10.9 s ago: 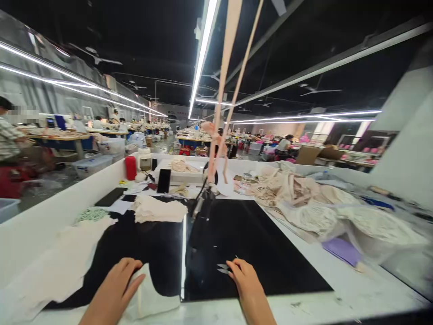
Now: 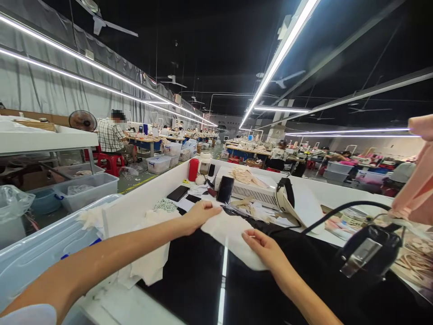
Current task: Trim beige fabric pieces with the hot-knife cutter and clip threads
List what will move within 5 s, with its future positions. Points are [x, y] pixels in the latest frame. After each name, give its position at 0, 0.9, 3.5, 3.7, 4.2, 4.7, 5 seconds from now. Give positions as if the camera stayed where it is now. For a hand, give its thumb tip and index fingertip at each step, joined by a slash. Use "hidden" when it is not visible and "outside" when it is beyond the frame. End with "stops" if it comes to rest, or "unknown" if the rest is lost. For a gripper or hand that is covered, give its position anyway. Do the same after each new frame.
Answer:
beige fabric piece: [233, 235] [228, 223] stops
beige fabric piece: [152, 253] [152, 253] outside outside [195, 309] [211, 256] [202, 258]
left hand: [227, 209]/[221, 215] [213, 200]/[210, 200] [234, 299]/[220, 307] [229, 286]/[216, 300] [221, 274]/[204, 282] [219, 290]/[215, 280] [219, 303]/[221, 291]
right hand: [242, 233]/[242, 240] [247, 223]/[245, 217] outside outside outside [238, 252]/[225, 247] [250, 261]/[235, 254]

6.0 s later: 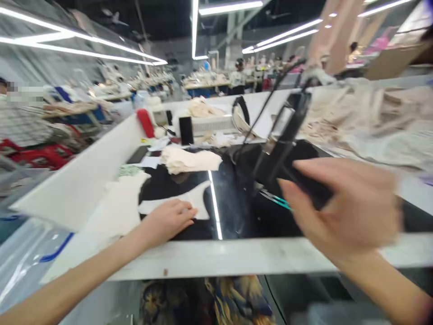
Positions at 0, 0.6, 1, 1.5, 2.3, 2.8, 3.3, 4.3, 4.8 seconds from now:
black hot-knife cutter: [281, 140] [274, 143] [257, 158] [231, 170] [225, 169] stops
beige fabric piece: [181, 200] [178, 207] [179, 207] [178, 207] [176, 207] stops
left hand: [190, 219]/[194, 213] [200, 229]/[198, 228] [203, 226]/[201, 231] [201, 224]/[203, 228] [202, 223]/[205, 226] [201, 221]/[204, 224] [199, 231]/[202, 222] [199, 231]/[202, 221] [197, 232]/[197, 225]
right hand: [273, 182]/[282, 164] [253, 153]/[264, 142] [227, 172]/[248, 156] [208, 184]/[225, 166] [203, 183]/[222, 169] [203, 181]/[221, 169] [203, 181]/[221, 172] stops

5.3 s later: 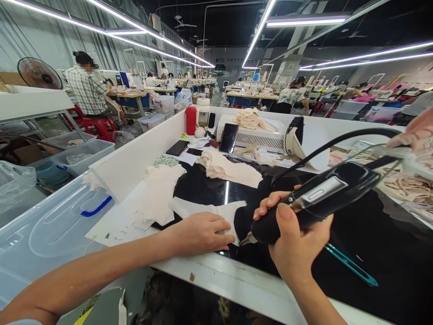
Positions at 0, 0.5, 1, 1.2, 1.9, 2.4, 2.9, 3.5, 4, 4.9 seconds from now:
black hot-knife cutter: [316, 199] [311, 197] [309, 198] [308, 197] [309, 204] [372, 201] [339, 186] [334, 185] [327, 184] [338, 187]
beige fabric piece: [210, 211] [210, 212] [210, 213] [209, 212] [212, 215] [217, 226] [212, 228] stops
left hand: [230, 249]/[232, 241] [231, 248]/[232, 241] [230, 246]/[233, 241] [230, 245]/[234, 241] [228, 246]/[234, 238] [229, 263]/[235, 257] [251, 240]/[255, 230] [249, 237]/[251, 230] [248, 238]/[251, 231] [248, 238]/[248, 232]
right hand: [275, 201]/[298, 200] [272, 197]/[294, 196] [271, 197]/[293, 195] [272, 196]/[293, 195] [269, 202]/[291, 201] [315, 197]/[341, 199] [303, 180]/[325, 186] [300, 180]/[322, 185] [294, 180]/[315, 183] [300, 182]/[323, 182]

